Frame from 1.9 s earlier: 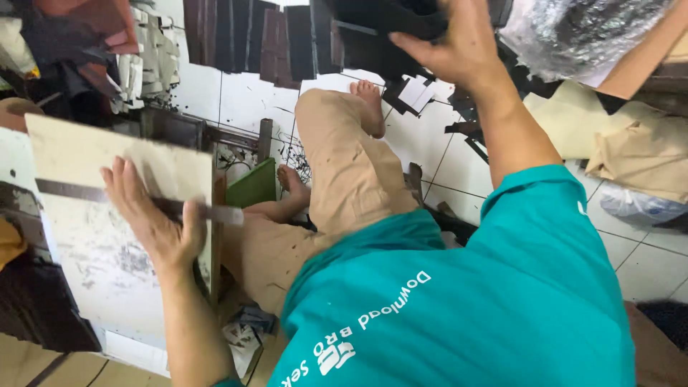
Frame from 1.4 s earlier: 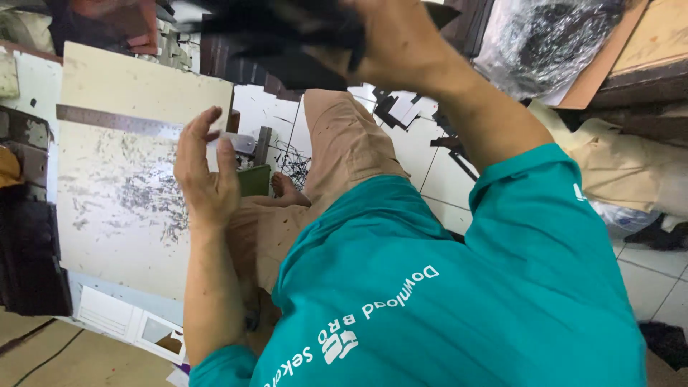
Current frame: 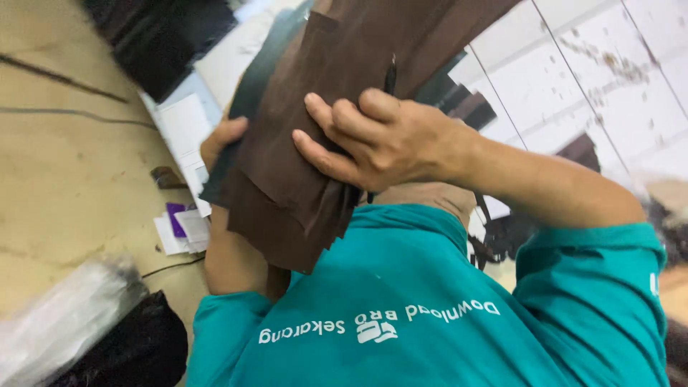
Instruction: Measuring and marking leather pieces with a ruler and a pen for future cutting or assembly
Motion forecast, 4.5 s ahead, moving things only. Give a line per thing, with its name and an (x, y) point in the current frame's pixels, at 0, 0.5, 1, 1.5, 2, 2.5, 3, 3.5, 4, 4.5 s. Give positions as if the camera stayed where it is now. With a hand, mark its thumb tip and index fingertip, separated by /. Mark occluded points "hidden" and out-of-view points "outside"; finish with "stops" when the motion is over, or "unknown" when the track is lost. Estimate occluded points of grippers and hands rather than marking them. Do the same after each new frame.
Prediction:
stack of brown and dark leather pieces: (317, 118) (198, 128) (209, 156) (214, 149) (201, 124) stops
dark blue-grey leather panel: (425, 99) (425, 99) (425, 99) (425, 99) (425, 99) (425, 99) (425, 99) (413, 101) (415, 96) (425, 50)
black pen: (385, 113) (213, 115) (223, 136) (278, 119) (499, 60) (431, 113) (415, 127) (406, 124) (413, 116) (404, 103)
left hand: (246, 123)/(275, 87) (165, 171)/(111, 143) (191, 179)/(167, 161) (196, 178)/(152, 163) (287, 95)/(265, 56) (402, 61)/(397, 23) (329, 90)/(313, 80) (373, 75)/(364, 91) (368, 81)/(361, 95) (400, 51)/(391, 19)
right hand: (325, 137)/(298, 132) (174, 149)/(151, 156) (200, 160)/(186, 164) (266, 148)/(228, 132) (507, 33)/(491, 33) (433, 108)/(430, 106) (414, 119)/(409, 123) (408, 122)/(408, 130) (408, 114)/(406, 119) (435, 48)/(436, 47)

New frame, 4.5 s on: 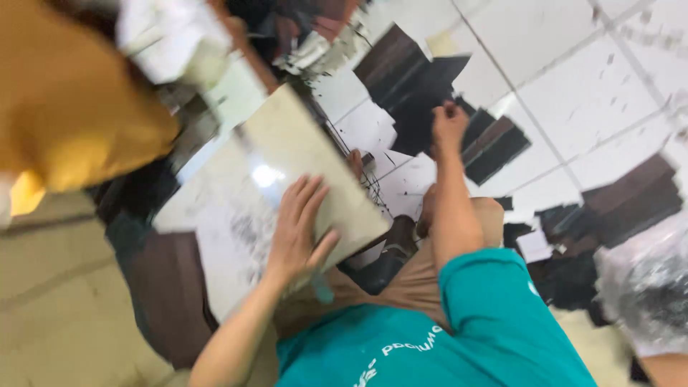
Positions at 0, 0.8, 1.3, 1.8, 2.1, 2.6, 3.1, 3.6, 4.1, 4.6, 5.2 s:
dark blue-grey leather panel: (427, 104) (240, 235) (214, 242) (214, 241) (214, 241) (219, 232) (229, 222) (231, 218) (188, 234) stops
long steel ruler: (279, 204) (275, 206) (272, 207) (269, 206) (247, 214) (294, 188) (300, 184) (295, 187) (303, 185) (301, 186) (295, 189)
black pen: (405, 163) (256, 275) (288, 256) (285, 256) (246, 261) (339, 272) (345, 276) (348, 282) (361, 281) (359, 282) (354, 281)
left hand: (338, 231)/(327, 188) (183, 313)/(172, 295) (224, 305)/(205, 283) (168, 312)/(136, 297) (135, 318)/(97, 312) (254, 307)/(226, 273) (274, 294)/(249, 265) (279, 283)/(261, 263) (226, 287)/(225, 279) (227, 285)/(226, 277) (241, 280)/(238, 275)
right hand: (438, 106)/(439, 104) (225, 272)/(225, 248) (269, 249)/(269, 238) (274, 252)/(268, 243) (236, 264)/(235, 250) (324, 271)/(335, 262) (327, 272)/(340, 273) (322, 269)/(330, 270) (335, 268)/(341, 267) (333, 267)/(340, 266) (328, 269)/(334, 269)

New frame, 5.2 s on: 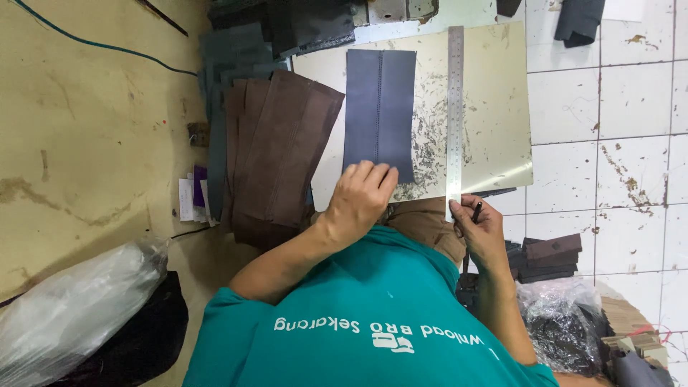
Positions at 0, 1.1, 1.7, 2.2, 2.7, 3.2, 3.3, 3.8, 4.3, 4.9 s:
dark blue-grey leather panel: (380, 116) (397, 121) stops
long steel ruler: (455, 127) (453, 129) (370, 136) (367, 135) (368, 137) stops
black pen: (474, 219) (464, 232) (403, 228) (396, 227) (462, 180) (373, 110) (352, 113) (345, 109) (348, 107) (360, 105)
left hand: (386, 180)/(394, 173) (397, 196)/(405, 199) (376, 151)/(369, 113) (379, 157)/(369, 112) (378, 156)/(368, 111) (257, 67)/(257, 62) (220, 48)/(217, 43) (168, 1)/outside outside (189, 15)/(194, 21)
right hand: (451, 203)/(450, 206) (445, 216)/(445, 209) (380, 221)/(380, 213) (371, 221)/(369, 217) (448, 171)/(449, 162) (372, 119)/(371, 101) (349, 115)/(351, 101) (346, 107)/(340, 92) (351, 106)/(344, 88) (359, 100)/(361, 90)

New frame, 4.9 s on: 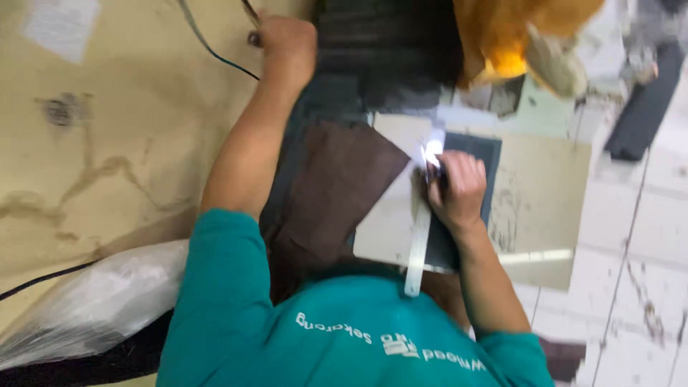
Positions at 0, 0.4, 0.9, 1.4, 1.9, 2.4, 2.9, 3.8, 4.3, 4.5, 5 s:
short steel ruler: (251, 13) (372, 166) (495, 233) (515, 267) (475, 272) (475, 271) stops
black pen: (432, 172) (518, 254) (516, 315) (587, 321) (533, 299) stops
left hand: (298, 47)/(299, 52) (341, 166)/(346, 159) (485, 242)/(486, 228) (421, 245)/(428, 162) (418, 250)/(437, 174) (416, 249)/(439, 178) stops
right hand: (433, 168)/(438, 160) (508, 214)/(509, 213) (494, 284)/(491, 285) (568, 290)/(562, 298) (513, 275)/(507, 284) stops

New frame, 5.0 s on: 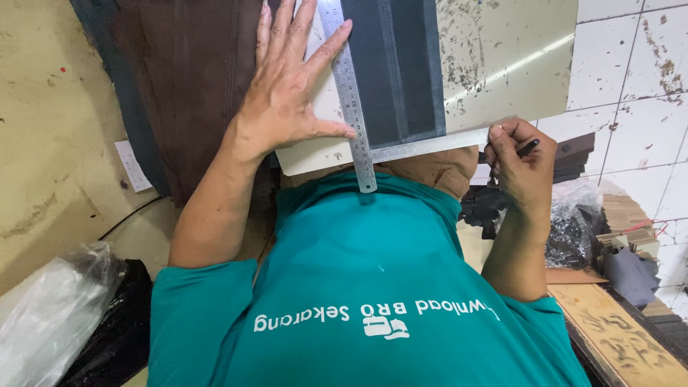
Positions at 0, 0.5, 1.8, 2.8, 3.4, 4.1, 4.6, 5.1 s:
long steel ruler: (346, 84) (346, 83) (344, 55) (345, 50) stops
short steel ruler: (437, 144) (437, 141) (466, 5) outside outside outside outside outside
black pen: (522, 149) (520, 147) (596, 5) outside outside outside outside outside
left hand: (363, 139)/(349, 25) (361, 140)/(348, 25) (365, 140)/(342, 11) (363, 132)/(344, 3) stops
right hand: (494, 126)/(488, 140) (493, 122)/(490, 137) outside/(549, 3) outside outside outside outside outside

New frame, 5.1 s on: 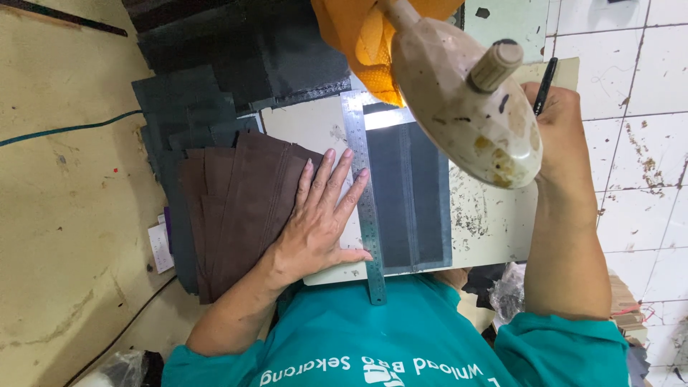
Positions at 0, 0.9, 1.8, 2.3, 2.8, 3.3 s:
long steel ruler: (364, 199) (364, 198) (363, 201) (363, 202) (362, 211) (361, 218)
short steel ruler: (402, 116) (401, 116) (429, 114) (433, 113) (461, 229) (441, 263)
black pen: (542, 95) (541, 95) (536, 113) (534, 114) (552, 241) (523, 278)
right hand: (483, 111)/(497, 124) (481, 113)/(488, 116) (476, 106)/(489, 125) (503, 112)/(505, 130) (514, 222)/(513, 236) (489, 259)/(488, 269)

